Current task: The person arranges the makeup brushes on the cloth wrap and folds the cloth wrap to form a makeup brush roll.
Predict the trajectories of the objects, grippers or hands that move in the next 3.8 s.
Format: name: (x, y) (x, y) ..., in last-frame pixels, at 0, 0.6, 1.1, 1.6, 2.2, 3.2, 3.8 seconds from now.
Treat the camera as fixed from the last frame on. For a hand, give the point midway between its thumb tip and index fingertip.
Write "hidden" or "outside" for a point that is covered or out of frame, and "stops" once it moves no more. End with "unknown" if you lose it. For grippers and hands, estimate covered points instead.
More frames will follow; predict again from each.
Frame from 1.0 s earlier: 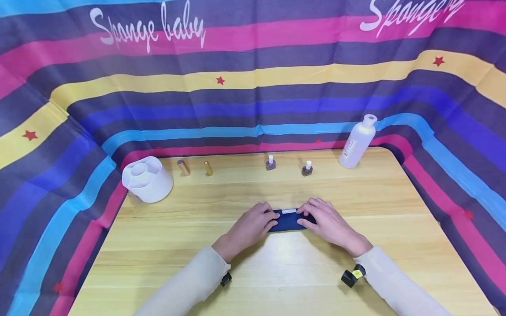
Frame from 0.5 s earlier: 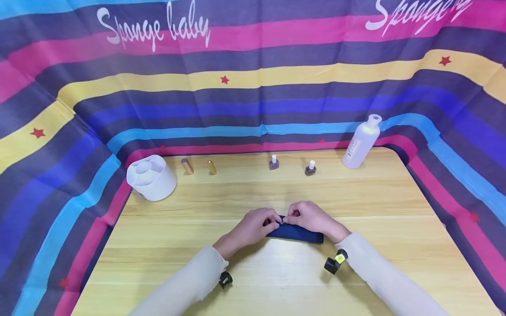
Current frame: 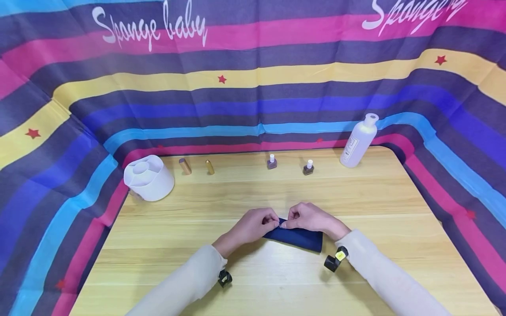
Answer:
navy blue cloth brush roll: (285, 233) (285, 234) (285, 233) (282, 232) (278, 227) (279, 221) (276, 221)
left hand: (278, 227) (277, 226) (281, 225) (271, 232) (264, 226) (269, 216) (265, 216)
right hand: (287, 229) (288, 230) (289, 228) (296, 241) (300, 229) (287, 216) (290, 217)

